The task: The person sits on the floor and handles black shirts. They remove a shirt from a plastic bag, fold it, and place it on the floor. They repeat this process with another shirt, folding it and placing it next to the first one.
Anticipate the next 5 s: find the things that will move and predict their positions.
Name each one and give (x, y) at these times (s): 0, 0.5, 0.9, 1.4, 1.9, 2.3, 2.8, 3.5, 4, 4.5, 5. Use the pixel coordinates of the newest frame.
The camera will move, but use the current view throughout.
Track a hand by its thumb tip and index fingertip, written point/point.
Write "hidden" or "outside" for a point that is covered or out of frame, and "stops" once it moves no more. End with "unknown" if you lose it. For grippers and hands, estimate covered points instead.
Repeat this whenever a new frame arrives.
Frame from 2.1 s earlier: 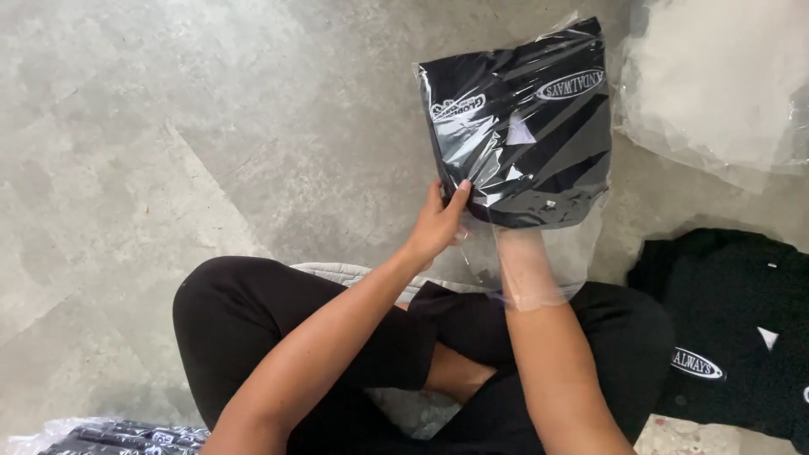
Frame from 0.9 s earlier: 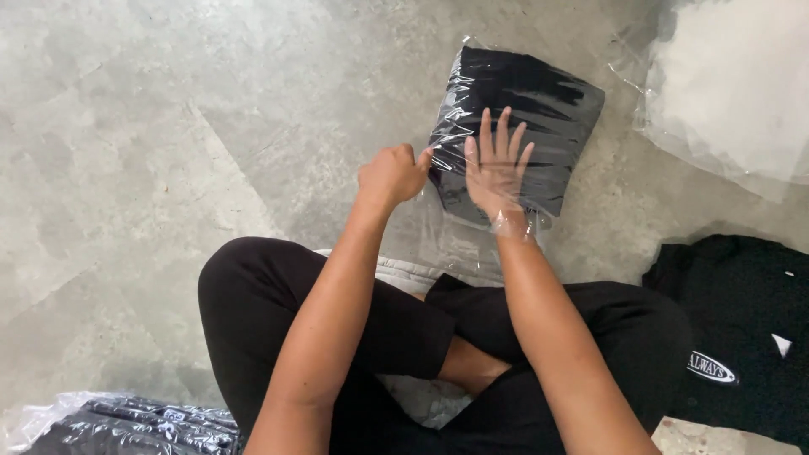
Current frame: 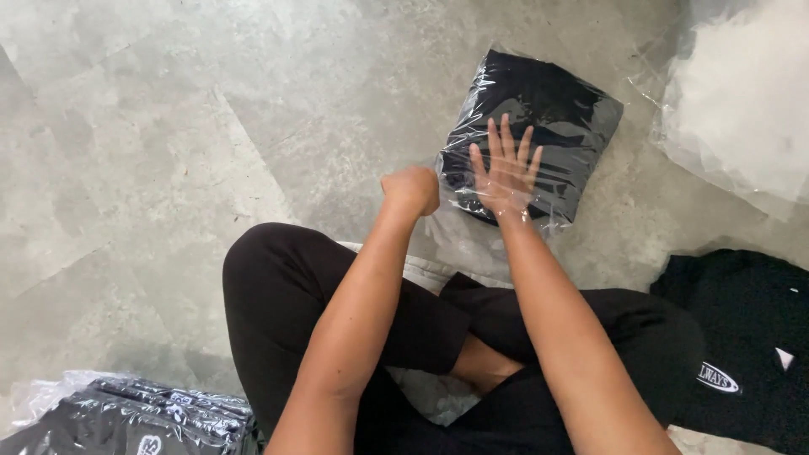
black shirt in clear plastic bag: (528, 142) (525, 129) (524, 123) (525, 127) (515, 132) (516, 132) (518, 138) (519, 144) (527, 156) (536, 136) (527, 135)
left hand: (432, 198)/(423, 191) (432, 189)/(434, 189) (435, 188)/(434, 187) (448, 175)/(435, 156) (424, 179)/(424, 176) (424, 189)/(425, 185) (420, 195)/(416, 185) (415, 200)/(411, 187) (461, 204)/(433, 161) (526, 144)/(526, 89) (514, 157)/(501, 107)
right hand: (471, 149)/(489, 120) (476, 128)/(491, 102) (475, 121)/(491, 95) (459, 155)/(470, 123) (440, 165)/(453, 132) (475, 188)/(517, 166) (465, 201)/(494, 170) (444, 217)/(456, 180) (510, 237)/(498, 233) (557, 154)/(587, 125) (530, 166)/(556, 137)

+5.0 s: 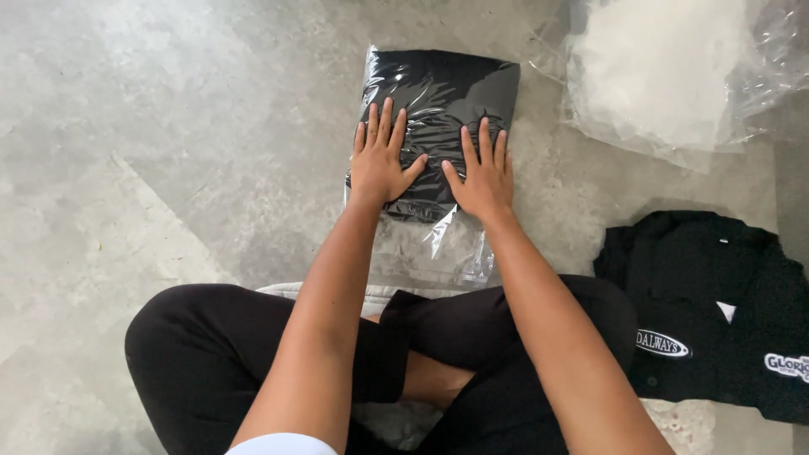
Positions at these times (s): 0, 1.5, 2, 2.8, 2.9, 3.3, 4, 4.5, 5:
black shirt in clear plastic bag: (435, 134) (432, 130) (431, 127) (428, 128) (428, 128) (423, 114) (397, 124) (392, 130) (385, 150)
left hand: (426, 158)/(403, 111) (417, 108)/(402, 103) (446, 103)/(423, 59) (445, 104)/(421, 60) (445, 104)/(421, 60) (435, 91)/(411, 49) (386, 92)/(377, 60) (346, 198)/(349, 165) (324, 230)/(330, 201)
right hand: (445, 164)/(466, 129) (448, 131)/(463, 120) (436, 131)/(449, 99) (435, 133)/(447, 98) (435, 132)/(447, 98) (431, 119)/(437, 93) (406, 182)/(405, 161) (405, 187)/(404, 171) (421, 234)/(418, 198)

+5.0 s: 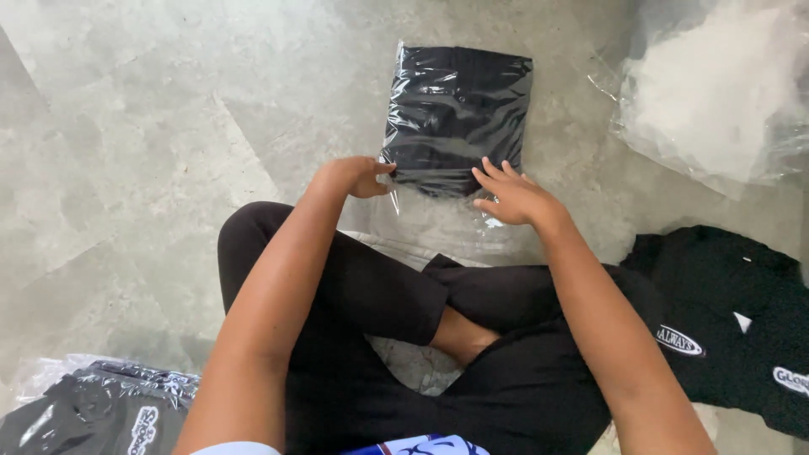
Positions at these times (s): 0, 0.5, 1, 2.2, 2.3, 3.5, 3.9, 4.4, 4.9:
left hand: (386, 187)/(392, 166) (362, 201)/(398, 174) (379, 212)/(401, 188) (393, 197)/(389, 199) (394, 194)/(390, 197) (372, 171)/(381, 177) (374, 183)/(378, 180) (372, 169)/(378, 173) (381, 149)/(384, 157)
right hand: (476, 201)/(476, 172) (524, 213)/(523, 199) (516, 231)/(505, 215) (511, 244)/(502, 218) (512, 244)/(502, 218) (515, 202)/(517, 201) (516, 204)/(514, 208) (518, 192)/(516, 196) (520, 179)/(517, 189)

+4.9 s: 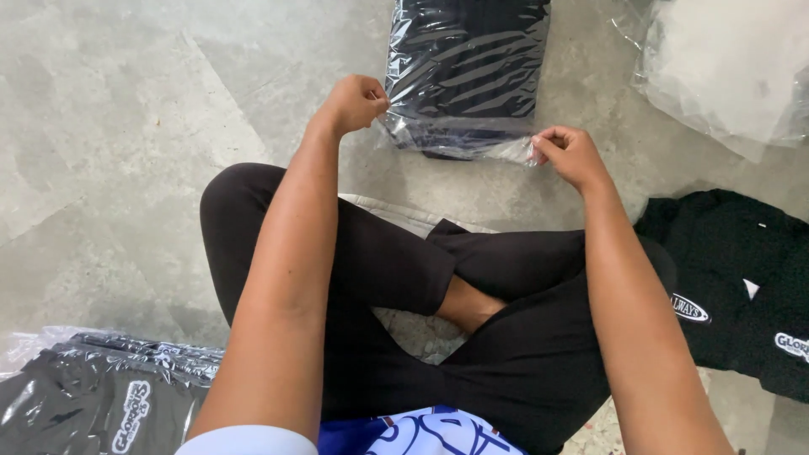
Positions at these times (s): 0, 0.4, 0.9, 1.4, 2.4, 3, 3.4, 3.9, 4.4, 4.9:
black shirt in clear plastic bag: (465, 71) (467, 73) (466, 74) (465, 73) (464, 73) (465, 70) (465, 75) (464, 82) (468, 79) (479, 59)
left hand: (382, 102)/(385, 112) (382, 97)/(385, 107) (380, 97)/(383, 109) (376, 99)/(382, 107) (379, 99)/(381, 99) (386, 103)/(392, 104) (371, 119)/(391, 109) (368, 128)/(398, 106) (381, 126)/(395, 110) (401, 83)/(404, 74)
right hand: (535, 138)/(531, 149) (541, 128)/(541, 137) (541, 126)/(542, 136) (538, 124)/(541, 134) (532, 125)/(531, 126) (541, 133)/(526, 124) (539, 153)/(527, 126) (535, 162)/(528, 128) (538, 144)/(528, 128) (557, 108)/(555, 109)

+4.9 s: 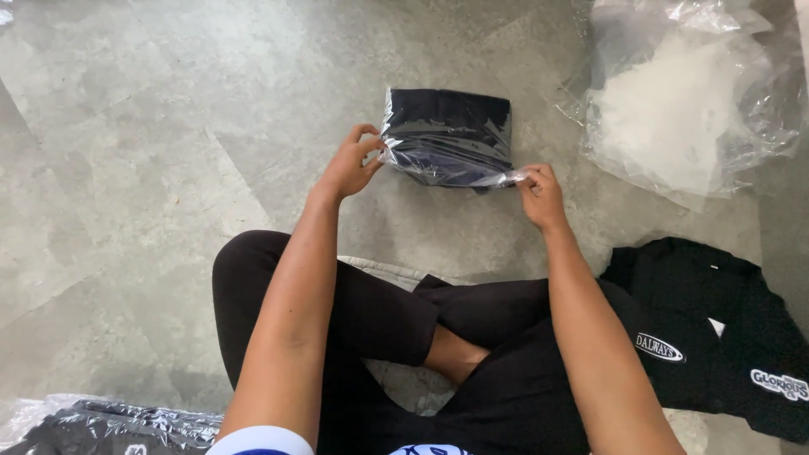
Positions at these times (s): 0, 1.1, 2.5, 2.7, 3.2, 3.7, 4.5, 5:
black shirt in clear plastic bag: (447, 139) (466, 172) (449, 200) (450, 198) (453, 196) (456, 190) stops
left hand: (384, 160)/(386, 153) (393, 123)/(392, 145) (433, 167)/(409, 132) (449, 165)/(426, 128) (453, 163)/(437, 126) (455, 156)/(440, 119) stops
right hand: (517, 174)/(516, 175) (559, 145)/(553, 173) (479, 173)/(503, 145) (464, 170)/(487, 137) (460, 169)/(480, 135) (460, 161)/(481, 131) stops

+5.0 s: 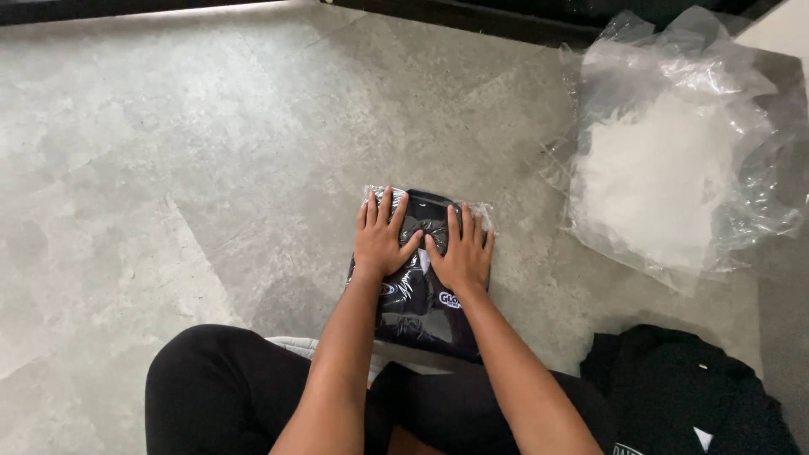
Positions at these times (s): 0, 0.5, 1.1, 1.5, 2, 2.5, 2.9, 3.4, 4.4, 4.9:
black shirt in clear plastic bag: (421, 272) (415, 284) (404, 292) (402, 295) (404, 295) (402, 290) (411, 286) stops
left hand: (421, 235)/(406, 196) (416, 245)/(402, 205) (405, 260)/(389, 221) (402, 261)/(387, 221) (399, 256)/(385, 218) (365, 210)/(363, 200) (368, 253)/(347, 242) (366, 275)/(343, 263) (366, 261)/(342, 255) (366, 248)/(346, 248)
right hand: (427, 241)/(451, 209) (423, 250)/(446, 218) (412, 264)/(435, 231) (410, 263)/(433, 231) (410, 262)/(433, 229) (456, 229)/(448, 216) (498, 241)/(496, 234) (466, 291)/(486, 282) (470, 272)/(488, 263) (469, 265)/(486, 261)

